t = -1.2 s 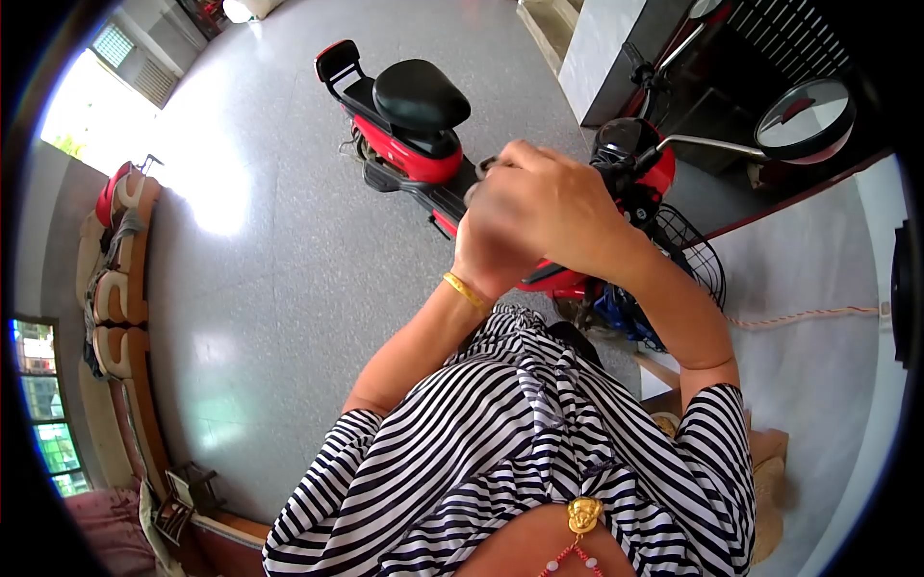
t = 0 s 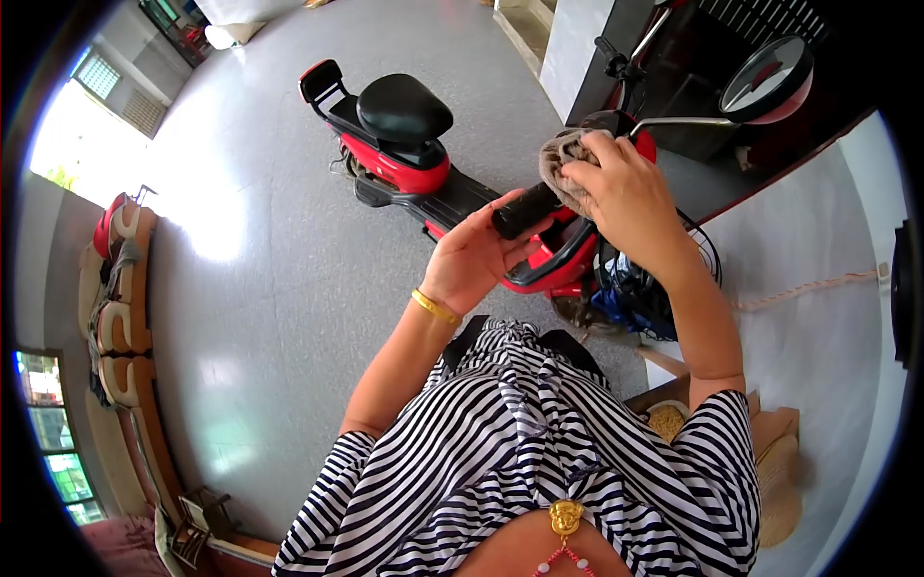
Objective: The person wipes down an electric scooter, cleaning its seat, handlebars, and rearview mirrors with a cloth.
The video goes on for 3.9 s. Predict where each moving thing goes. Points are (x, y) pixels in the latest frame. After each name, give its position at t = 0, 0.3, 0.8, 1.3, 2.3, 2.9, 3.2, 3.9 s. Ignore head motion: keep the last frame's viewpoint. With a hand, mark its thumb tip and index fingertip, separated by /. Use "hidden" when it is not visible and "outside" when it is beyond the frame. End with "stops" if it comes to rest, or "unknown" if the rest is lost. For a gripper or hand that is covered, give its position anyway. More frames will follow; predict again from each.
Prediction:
grey-brown cleaning cloth: (566, 163) (653, 204) (633, 229) (574, 249) (534, 275) (514, 276) (468, 268) (414, 117)
left hand: (486, 203)/(528, 192) (486, 200)/(522, 191) (526, 194)/(540, 177) (523, 196)/(531, 175) (521, 198)/(526, 177) (514, 233)/(518, 183) (452, 257)/(462, 195) (296, 262)/(298, 246)
right hand: (588, 190)/(578, 172) (665, 199)/(661, 181) (646, 224)/(647, 208) (617, 210)/(602, 198) (571, 232)/(525, 220) (564, 236)/(524, 210) (519, 255)/(492, 231) (413, 98)/(431, 93)

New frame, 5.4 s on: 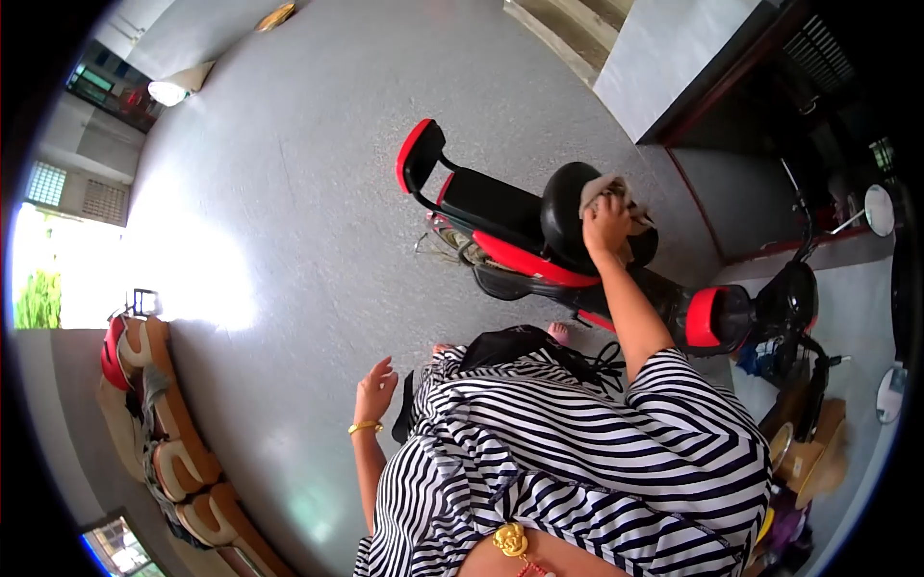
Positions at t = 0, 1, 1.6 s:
grey-brown cleaning cloth: (612, 198) (601, 267) (596, 211)
left hand: (396, 375)/(389, 358) (312, 229)/(318, 219) (335, 156)/(343, 152)
right hand: (592, 205)/(601, 195) (598, 245)/(615, 262) (580, 202)/(599, 202)

